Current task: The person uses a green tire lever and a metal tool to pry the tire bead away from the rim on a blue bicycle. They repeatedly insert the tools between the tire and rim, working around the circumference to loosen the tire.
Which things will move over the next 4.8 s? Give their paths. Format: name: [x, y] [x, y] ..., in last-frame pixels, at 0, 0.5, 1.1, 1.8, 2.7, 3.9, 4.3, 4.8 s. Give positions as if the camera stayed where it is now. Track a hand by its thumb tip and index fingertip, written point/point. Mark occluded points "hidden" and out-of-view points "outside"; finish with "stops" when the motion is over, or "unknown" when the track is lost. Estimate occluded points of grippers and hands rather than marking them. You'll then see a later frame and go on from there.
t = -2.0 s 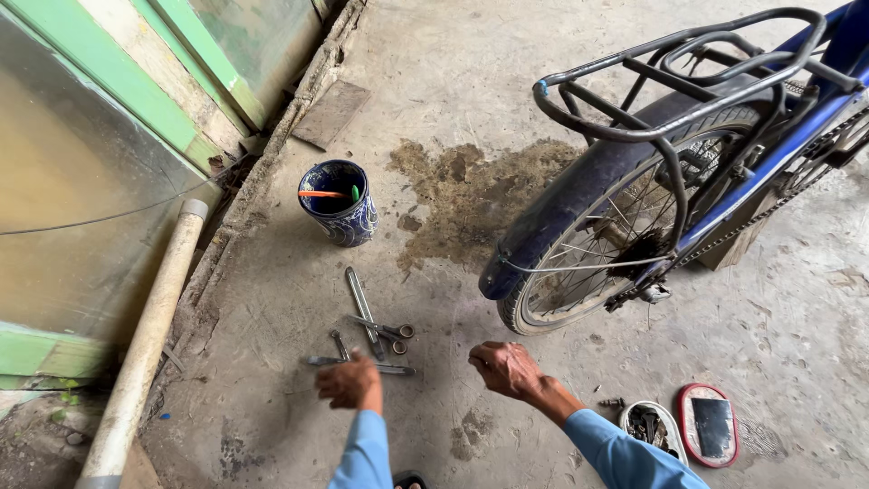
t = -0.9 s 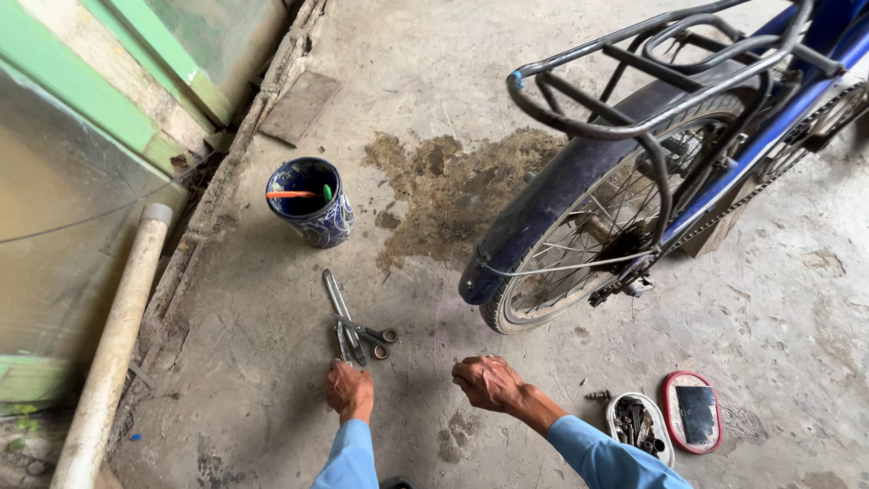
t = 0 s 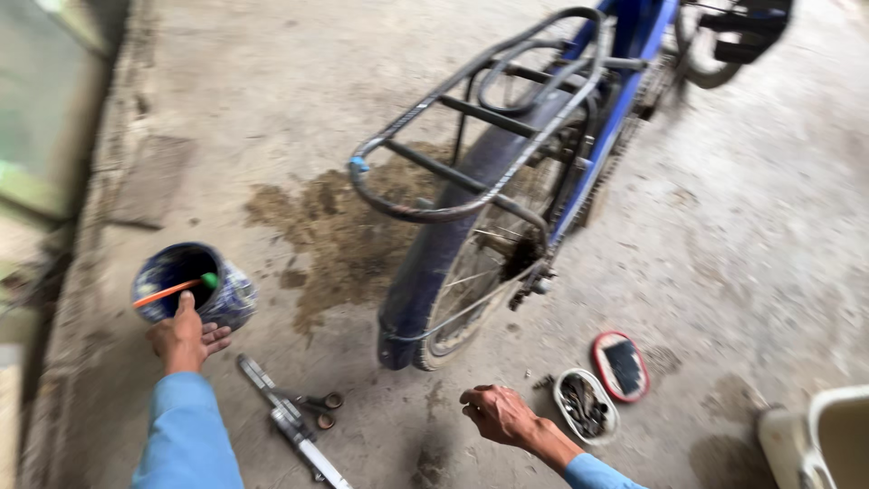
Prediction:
dark blue paint can: [194, 288] [248, 311] [357, 430] [393, 440] [297, 343] stops
green-handled brush: [209, 281] [209, 281] [371, 482] [413, 428] [477, 357] [475, 364] [473, 354] [473, 353]
left hand: [187, 294]/[181, 326] [224, 330]/[199, 327] [333, 437]/[327, 403] [361, 426]/[352, 394] [409, 396]/[370, 373] [431, 373]/[405, 389] [432, 370]/[409, 386] [436, 372]/[413, 381]
right hand: [468, 413]/[466, 407] [430, 427]/[425, 416] [380, 481]/[345, 467] [410, 455]/[407, 442] [491, 359]/[483, 365] [491, 362]/[484, 372] [491, 356]/[485, 362] [492, 356]/[482, 364]

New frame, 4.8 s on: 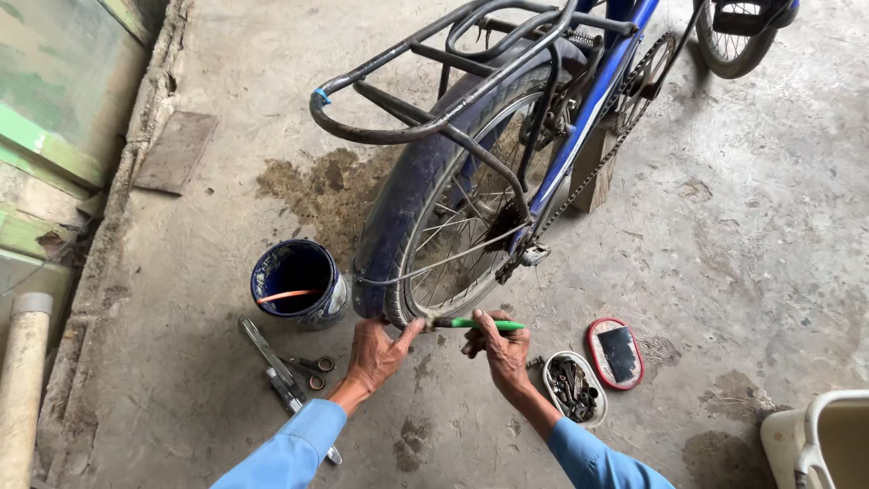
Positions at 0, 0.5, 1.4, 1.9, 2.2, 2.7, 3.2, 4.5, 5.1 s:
green-handled brush: [474, 323] [481, 321] [475, 324] [483, 319] [487, 317] [492, 318] [488, 320] [256, 274] [256, 274]
bicycle rear wheel: [482, 208] [480, 210] [480, 210] [480, 211] [479, 208] [480, 210] [480, 206] [466, 218] [466, 218]
left hand: [422, 321]/[402, 332] [421, 332]/[391, 342] [414, 326]/[404, 318] [412, 328]/[416, 311] [413, 322]/[395, 317] [411, 321]/[394, 327] [408, 324]/[416, 305] [257, 336]/[243, 332] [276, 360]/[276, 357]
right hand: [481, 316]/[473, 324] [487, 314]/[481, 321] [485, 314]/[479, 323] [492, 309]/[487, 317] [495, 310]/[490, 314] [499, 309]/[493, 313] [495, 312]/[491, 317] [327, 329]/[343, 297] [324, 380]/[325, 355]

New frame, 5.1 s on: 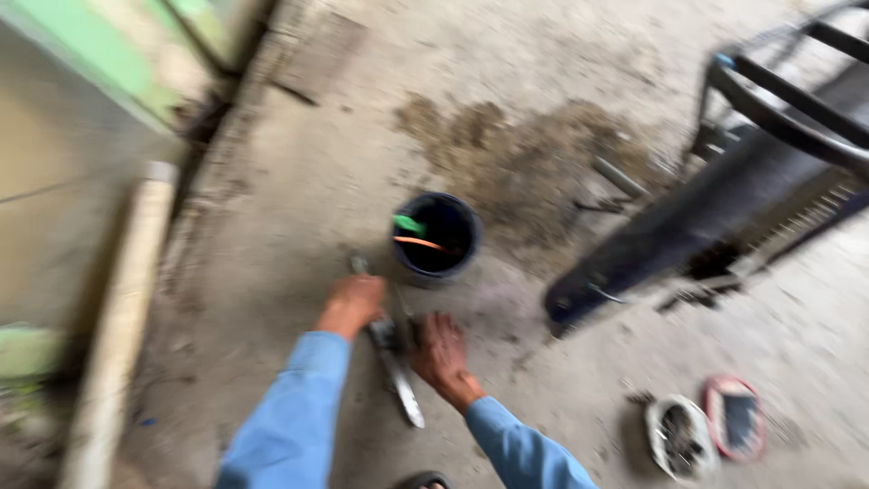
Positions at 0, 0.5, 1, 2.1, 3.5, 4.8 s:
flat metal tire lever: [398, 378] [398, 378] [402, 365] [567, 432] [636, 440] [562, 420]
dark-handled scissors: [410, 333] [644, 393] [735, 472] stops
bicycle rear wheel: [699, 258] [699, 258] [699, 258] [699, 258] [690, 234] [688, 234]
left hand: [370, 304]/[369, 300] [370, 345]/[343, 331] [385, 334]/[360, 318] [524, 402]/[529, 393] [551, 326]/[509, 338] [544, 331]/[538, 321]
right hand: [416, 341]/[424, 318] [658, 424]/[650, 407] [755, 473]/[772, 479] [540, 430]/[524, 416] [609, 402]/[601, 423] [538, 387]/[529, 385]

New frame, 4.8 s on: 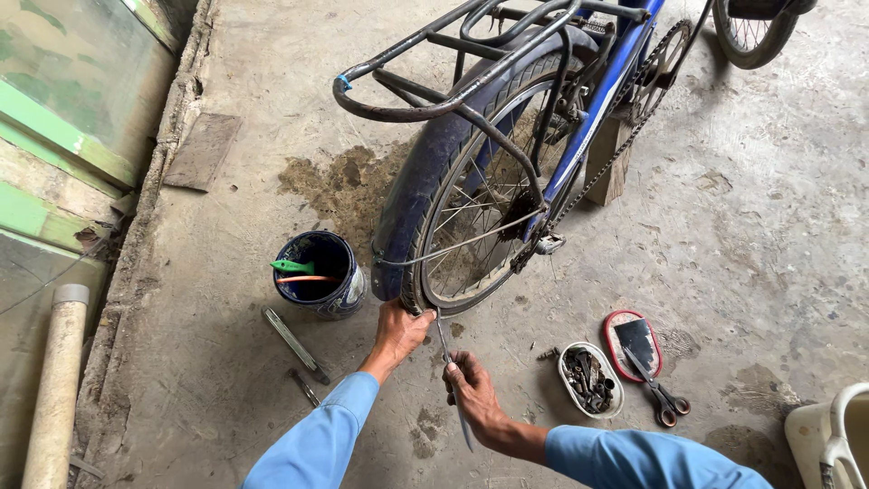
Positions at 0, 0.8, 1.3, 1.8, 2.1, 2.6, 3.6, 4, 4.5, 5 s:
flat metal tire lever: [454, 379] [447, 380] [436, 379] [463, 369] [481, 351] [490, 298] [485, 277] stops
right hand: [449, 364]/[445, 366] [444, 359]/[442, 364] [436, 345]/[434, 355] [452, 347]/[453, 355] [462, 333]/[470, 339] [476, 315]/[483, 312] [455, 295]/[489, 281] stops

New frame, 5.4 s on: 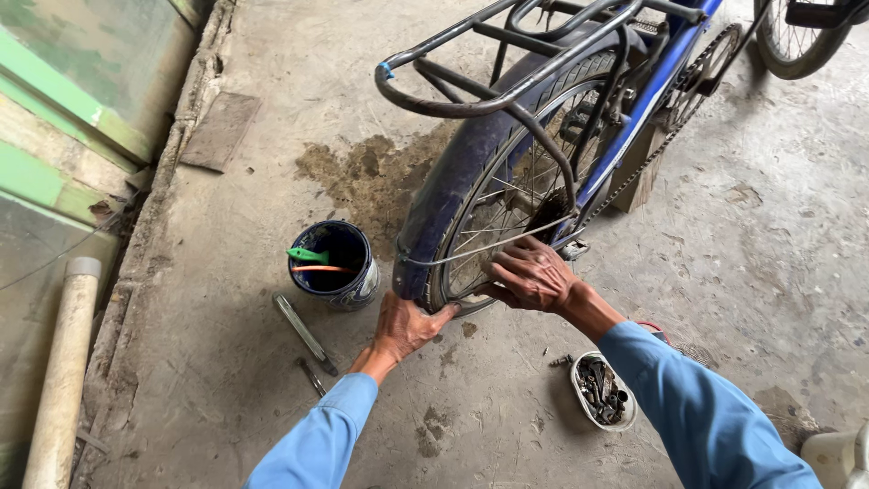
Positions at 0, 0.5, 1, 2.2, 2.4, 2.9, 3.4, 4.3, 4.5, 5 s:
flat metal tire lever: [505, 276] [513, 270] [506, 272] [509, 267] [516, 264] [524, 258] [524, 234] [523, 254] [527, 255] [530, 253]
grooved metal tire lever: [306, 334] [306, 334] [305, 330] [382, 391] [480, 368] [512, 303] [530, 253] [511, 359] [491, 352] [487, 351]
left hand: [455, 313]/[428, 314] [349, 314]/[342, 310] [333, 344]/[322, 352] [359, 374]/[361, 374] [430, 352]/[433, 354] [498, 293]/[495, 283] [485, 271]/[500, 230] [495, 273]/[494, 249] [500, 273]/[498, 249] [508, 270]/[502, 253]
right hand: [478, 292]/[486, 269] [490, 298]/[496, 287] [487, 293]/[490, 272] [493, 302]/[489, 273] [500, 298]/[485, 267] [511, 300]/[493, 266] [529, 278]/[521, 240] [488, 347]/[491, 334] [477, 351]/[477, 341] [470, 348]/[473, 337]

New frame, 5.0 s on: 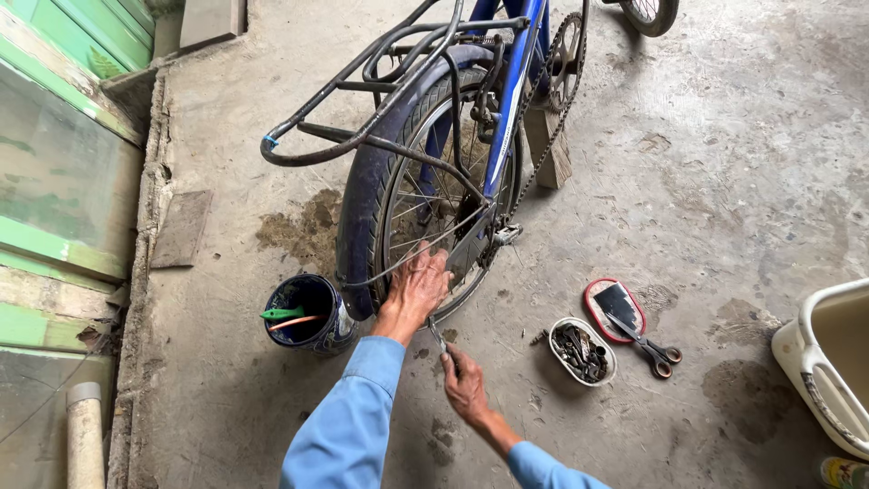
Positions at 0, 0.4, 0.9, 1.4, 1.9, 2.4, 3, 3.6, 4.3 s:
grooved metal tire lever: [444, 349] [435, 349] [471, 325] [484, 289] [474, 270] [479, 284] [460, 349] [447, 349] [443, 347]
left hand: [448, 273]/[440, 259] [446, 274]/[438, 262] [443, 274]/[437, 252] [438, 279]/[431, 258] [438, 278]/[433, 257] [438, 273]/[435, 256] [427, 269]/[428, 253] [421, 265]/[430, 240] [420, 266]/[433, 238]
right hand: [445, 355]/[447, 344] [430, 349]/[431, 338] [452, 330]/[454, 328] [483, 270]/[471, 264] [450, 303]/[454, 292] [462, 288]/[471, 291] [457, 347]/[458, 332] [444, 349]/[446, 333] [439, 339]/[442, 330]

